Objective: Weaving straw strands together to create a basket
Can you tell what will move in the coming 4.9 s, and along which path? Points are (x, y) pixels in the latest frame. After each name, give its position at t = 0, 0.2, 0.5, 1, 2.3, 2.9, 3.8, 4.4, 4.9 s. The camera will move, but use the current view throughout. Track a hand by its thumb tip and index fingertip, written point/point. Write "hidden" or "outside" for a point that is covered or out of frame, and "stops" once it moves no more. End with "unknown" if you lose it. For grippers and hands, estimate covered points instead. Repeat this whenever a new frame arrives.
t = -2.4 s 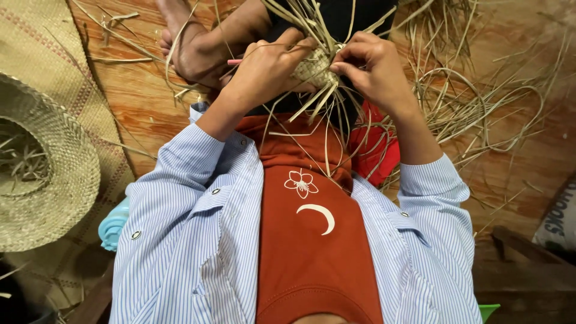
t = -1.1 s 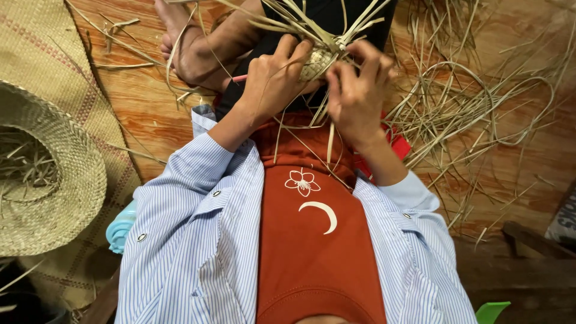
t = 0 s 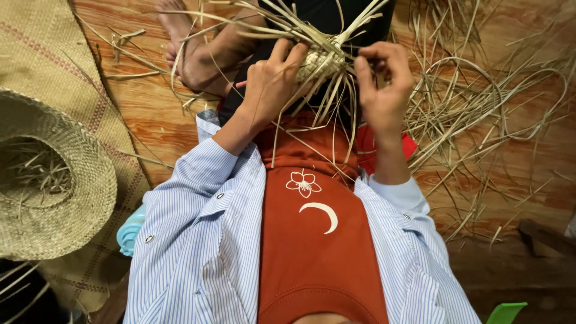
small woven straw basket with loose strands: (319, 63) (320, 59) (323, 68) (316, 89) (305, 107) (300, 106) (301, 110) (304, 105) (304, 106)
thin pink-handled tool: (241, 85) (245, 90) hidden hidden hidden hidden hidden (212, 110) (216, 96)
left hand: (314, 72)/(303, 44) (308, 66)/(299, 41) (309, 105)/(296, 62) (307, 84)/(299, 80) (307, 88)/(303, 92) (305, 97)/(295, 87) (303, 88)/(292, 66) (283, 89)/(285, 86) (294, 93)/(294, 91)
right hand: (354, 62)/(358, 60) (348, 58)/(347, 54) (346, 57)/(343, 44) (333, 73)/(323, 63) (320, 84)/(315, 84) (315, 97)/(309, 84) (317, 90)/(312, 89) (320, 85)/(316, 80) (318, 90)/(314, 86)

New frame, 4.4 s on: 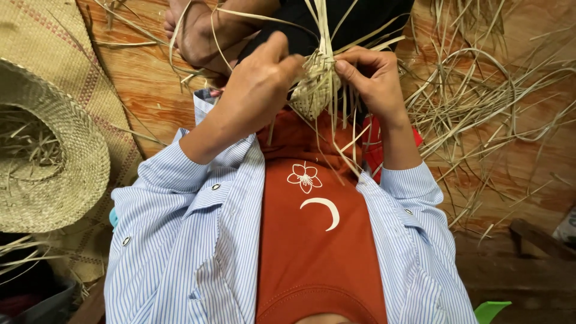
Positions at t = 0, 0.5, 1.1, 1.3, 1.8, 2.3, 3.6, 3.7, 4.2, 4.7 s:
small woven straw basket with loose strands: (316, 88) (315, 89) (315, 88) (315, 89) (313, 95) (302, 102) (299, 100) (292, 110) (283, 125) (249, 172)
thin pink-handled tool: (217, 93) (232, 76) (243, 87) (247, 86) (247, 81) (247, 76) stops
left hand: (296, 68)/(298, 65) (307, 75)/(307, 72) (308, 73)/(318, 68) (311, 75)/(326, 52) (313, 73)/(328, 63) (312, 75)/(330, 64) (337, 66)/(345, 60) (336, 59)/(344, 54) outside (332, 103)/(340, 92)
right hand: (336, 66)/(332, 61) (333, 72)/(329, 67) (335, 71)/(331, 65) (334, 72)/(331, 66) (312, 104)/(321, 86) (307, 127)/(312, 104) (324, 77)/(322, 63) (318, 75)/(317, 68) (321, 96)/(318, 89) (381, 75)/(370, 80)

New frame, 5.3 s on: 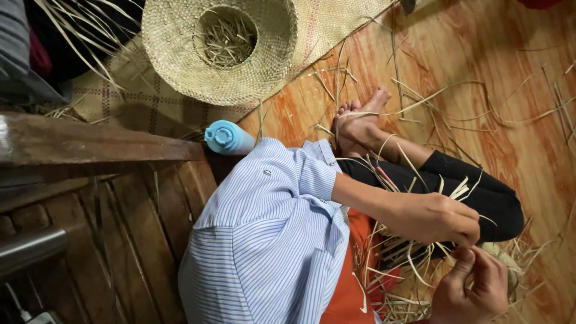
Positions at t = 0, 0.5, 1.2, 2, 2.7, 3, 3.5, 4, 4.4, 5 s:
small woven straw basket with loose strands: (403, 234) (403, 234) (446, 221) (435, 233) (429, 234) (430, 234) (425, 233) (422, 236) (420, 238) (433, 239)
thin pink-handled tool: (383, 176) (383, 176) hidden hidden (398, 181) (400, 180) (382, 185) (368, 160) (356, 141) hidden
left hand: (463, 243)/(464, 242) (461, 253)/(462, 250) (453, 214)/(454, 205) (435, 224)/(439, 223) (427, 220)/(437, 229) (424, 217)/(439, 228) (431, 225)/(430, 224) (429, 231)/(432, 229) (402, 185)/(399, 182) (450, 246)/(455, 246)
right hand: (468, 254)/(466, 248) (463, 269)/(454, 269) (532, 277)/(533, 263) (457, 252)/(461, 256) (454, 252)/(455, 253) (453, 250)/(454, 253) (441, 241)/(445, 242) (429, 241)/(439, 242) (435, 256)/(443, 253) (442, 262)/(457, 263)

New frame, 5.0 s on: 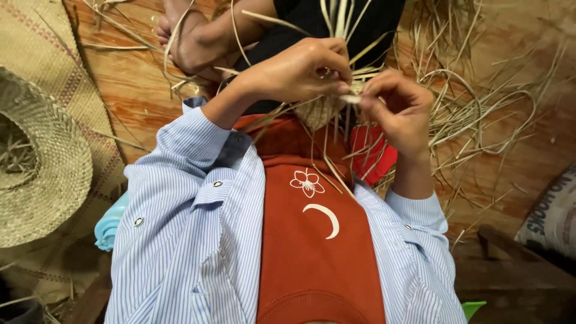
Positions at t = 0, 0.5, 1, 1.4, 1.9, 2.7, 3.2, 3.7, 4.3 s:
thin pink-handled tool: hidden hidden hidden hidden (160, 76) (204, 82) (238, 86) hidden hidden
left hand: (341, 89)/(345, 84) (324, 90)/(329, 81) (313, 77)/(313, 60) (294, 86)/(290, 84) (232, 75)/(230, 77) (311, 80)/(310, 72) (319, 98)/(311, 85) (326, 79)/(325, 74) (325, 69)/(319, 69)
right hand: (359, 105)/(368, 92) (363, 69)/(369, 65) (334, 77)/(344, 65) (336, 86)/(339, 71) (338, 90)/(339, 76) (336, 89)/(340, 76) (333, 85)/(336, 76) (333, 90)/(333, 68) (335, 90)/(330, 76)

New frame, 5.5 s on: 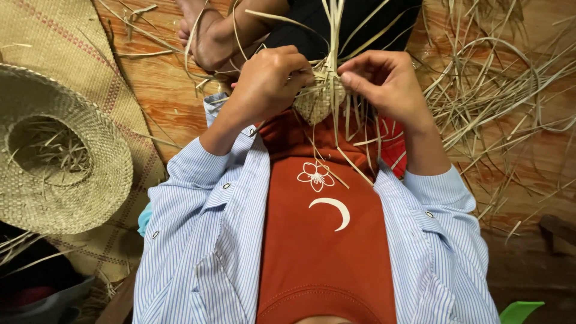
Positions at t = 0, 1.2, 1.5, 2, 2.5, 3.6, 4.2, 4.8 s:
small woven straw basket with loose strands: (318, 96) (319, 95) (320, 94) (328, 97) (333, 96) (352, 101) (343, 95) (345, 101)
thin pink-handled tool: hidden hidden hidden hidden (258, 42) (277, 53) hidden hidden
left hand: (306, 77)/(305, 79) (306, 74)/(304, 72) (312, 70)/(313, 64) (330, 78)/(334, 71) (322, 79)/(333, 73) (328, 83)/(338, 87) (325, 87)/(323, 78) (332, 88)/(331, 81)
right hand: (342, 81)/(340, 73) (343, 78)/(335, 67) (340, 77)/(336, 64) (343, 81)/(342, 59) (349, 76)/(341, 70) (366, 90)/(359, 75) (360, 80)/(351, 67) (353, 81)/(354, 59)

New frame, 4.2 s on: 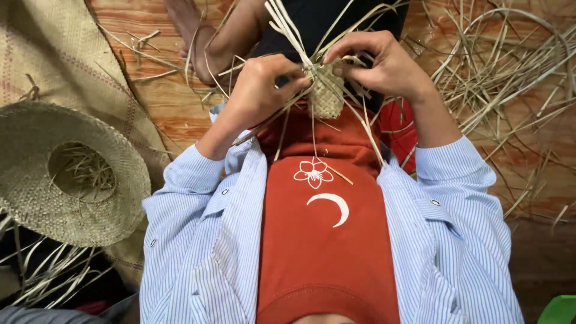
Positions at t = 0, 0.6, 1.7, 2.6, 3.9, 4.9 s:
small woven straw basket with loose strands: (325, 92) (325, 97) (321, 99) (309, 113) (306, 109) (312, 109)
left hand: (305, 86)/(301, 77) (310, 86)/(306, 79) (303, 82)/(314, 78) (295, 106)/(300, 92) (300, 93)/(294, 84) (311, 69)/(309, 74)
right hand: (341, 74)/(329, 63) (332, 76)/(330, 54) (328, 80)/(323, 72) (328, 88)/(326, 83) (317, 87)/(315, 84) (318, 92)/(322, 87)

